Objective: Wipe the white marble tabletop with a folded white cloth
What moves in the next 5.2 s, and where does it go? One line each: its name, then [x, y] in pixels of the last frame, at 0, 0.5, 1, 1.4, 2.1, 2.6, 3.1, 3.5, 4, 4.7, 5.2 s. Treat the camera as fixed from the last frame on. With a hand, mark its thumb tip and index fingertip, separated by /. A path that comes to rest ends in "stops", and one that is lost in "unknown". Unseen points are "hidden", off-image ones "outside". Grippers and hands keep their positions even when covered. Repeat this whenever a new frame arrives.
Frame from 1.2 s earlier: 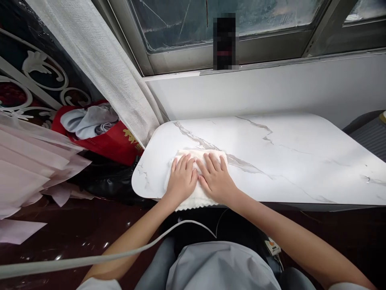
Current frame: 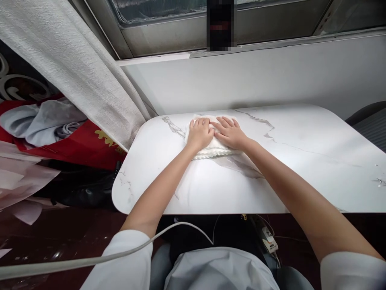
folded white cloth: [212, 139] [217, 123] [225, 125] [230, 135] [246, 182] [268, 187] [263, 161] [253, 135] [250, 122] [257, 120] [268, 139]
left hand: [209, 127]/[211, 123] [216, 113]/[216, 111] [222, 117]/[224, 113] [228, 127]/[229, 121] [246, 171]/[242, 156] [270, 176]/[260, 159] [263, 151]/[257, 140] [253, 126]/[251, 119] [250, 113]/[249, 108] [257, 111]/[256, 108] [270, 130]/[266, 123]
right hand: [214, 132]/[211, 124] [219, 116]/[216, 110] [228, 120]/[225, 112] [233, 132]/[229, 122] [252, 177]/[243, 158] [274, 184]/[264, 161] [267, 156]/[257, 141] [256, 129]/[250, 121] [254, 114]/[248, 109] [262, 113]/[256, 107] [275, 134]/[267, 124]

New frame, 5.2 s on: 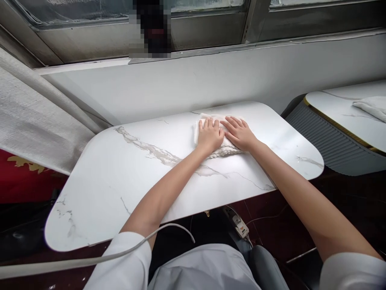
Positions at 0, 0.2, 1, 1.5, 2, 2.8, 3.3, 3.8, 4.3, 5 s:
folded white cloth: [221, 137] [227, 149] [258, 168] [251, 148] [243, 125] [246, 115] [259, 118] [272, 133] [287, 153] [293, 167]
left hand: [220, 129]/[218, 122] [226, 140]/[221, 131] [260, 160]/[251, 147] [252, 138]/[245, 129] [241, 116]/[238, 110] [245, 105]/[241, 102] [261, 109]/[254, 105] [274, 125]/[265, 118] [293, 145]/[281, 134] [298, 160]/[285, 146]
right hand: [224, 132]/[219, 123] [230, 144]/[223, 132] [264, 165]/[253, 147] [254, 138]/[246, 130] [243, 116]/[238, 111] [247, 103]/[242, 99] [262, 107]/[257, 102] [276, 122]/[271, 114] [294, 145]/[288, 130] [296, 154]/[293, 143]

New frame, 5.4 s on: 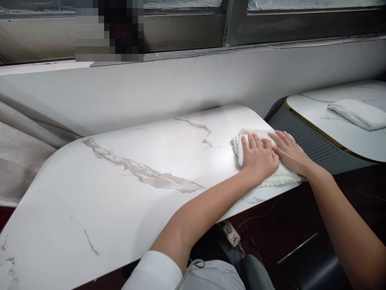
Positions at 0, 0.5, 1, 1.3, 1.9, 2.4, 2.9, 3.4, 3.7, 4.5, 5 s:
folded white cloth: [268, 158] [244, 131] [231, 121] [230, 120] [227, 126] [241, 153] [245, 178] [230, 183] [221, 171] [203, 133] [195, 128]
left hand: [272, 150]/[262, 140] [245, 123]/[238, 117] [229, 111]/[225, 108] [228, 111]/[224, 108] [227, 119]/[223, 114] [244, 146]/[235, 137] [251, 175]/[240, 159] [229, 171]/[226, 160] [219, 161]/[216, 151] [200, 124]/[199, 119] [193, 118]/[193, 116]
right hand: [270, 145]/[266, 135] [244, 119]/[240, 113] [230, 108]/[227, 103] [230, 108]/[226, 103] [229, 116]/[227, 110] [244, 144]/[240, 132] [249, 167]/[243, 151] [232, 167]/[226, 154] [220, 154]/[217, 144] [203, 123]/[202, 116] [197, 117]/[196, 110]

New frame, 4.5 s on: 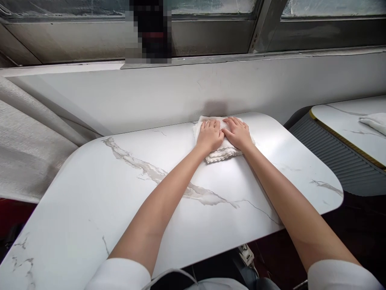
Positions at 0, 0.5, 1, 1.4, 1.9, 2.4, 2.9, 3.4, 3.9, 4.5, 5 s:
folded white cloth: [222, 139] [214, 134] [206, 136] [206, 145] [213, 169] [216, 211] [197, 225] [180, 179] [172, 147] [166, 140] [155, 145]
left hand: [220, 130]/[219, 124] [212, 123]/[212, 121] [203, 126]/[203, 123] [201, 137]/[202, 131] [209, 162]/[210, 150] [212, 206]/[212, 186] [190, 215]/[194, 194] [171, 172]/[178, 162] [166, 141]/[171, 136] [159, 131]/[163, 127] [148, 137]/[152, 133]
right hand: [224, 129]/[222, 122] [216, 122]/[215, 115] [207, 125]/[206, 118] [206, 135]/[207, 126] [215, 161]/[216, 146] [216, 204]/[217, 177] [195, 212]/[198, 184] [178, 171]/[183, 153] [171, 141]/[178, 128] [164, 131]/[169, 121] [153, 137]/[158, 125]

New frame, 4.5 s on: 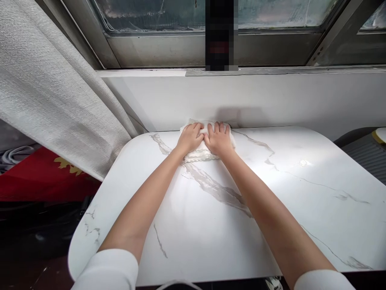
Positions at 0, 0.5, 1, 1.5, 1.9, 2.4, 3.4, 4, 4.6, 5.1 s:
folded white cloth: [205, 143] [195, 146] [195, 172] [191, 234] [169, 262] [159, 191] [161, 145] [151, 147] [139, 176] [124, 240]
left hand: [202, 134]/[205, 130] [191, 138]/[194, 134] [191, 162]/[196, 156] [184, 223]/[194, 205] [160, 248]/[175, 222] [154, 182]/[162, 171] [155, 134]/[161, 132] [143, 137]/[149, 134] [131, 166]/[139, 160] [112, 225]/[127, 208]
right hand: [205, 134]/[210, 125] [196, 139]/[199, 128] [197, 163]/[202, 148] [190, 228]/[198, 196] [166, 259]/[171, 216] [158, 187]/[163, 166] [158, 137]/[161, 132] [147, 143]/[152, 134] [135, 172]/[141, 157] [117, 238]/[126, 203]

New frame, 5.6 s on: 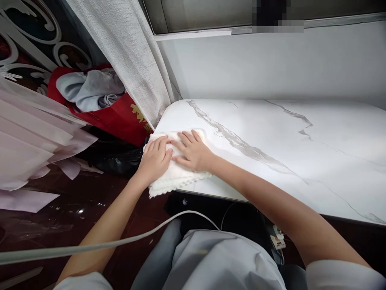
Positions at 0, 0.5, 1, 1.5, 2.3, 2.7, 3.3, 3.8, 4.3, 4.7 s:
folded white cloth: [174, 162] [184, 130] [198, 114] [205, 113] [208, 141] [222, 178] [238, 153] [239, 118] [246, 113] [253, 115]
left hand: [169, 150]/[173, 142] [181, 119]/[184, 115] [196, 104]/[199, 101] [202, 101]/[204, 101] [204, 129]/[208, 124] [216, 165]/[221, 153] [235, 140]/[239, 135] [238, 106]/[240, 105] [244, 99]/[245, 99] [251, 103]/[251, 101]
right hand: [172, 159]/[171, 142] [183, 124]/[184, 115] [199, 107]/[199, 101] [204, 106]/[205, 100] [208, 136]/[210, 123] [221, 175]/[217, 154] [237, 147]/[233, 132] [244, 105]/[239, 102] [251, 101]/[245, 96] [257, 105]/[253, 99]

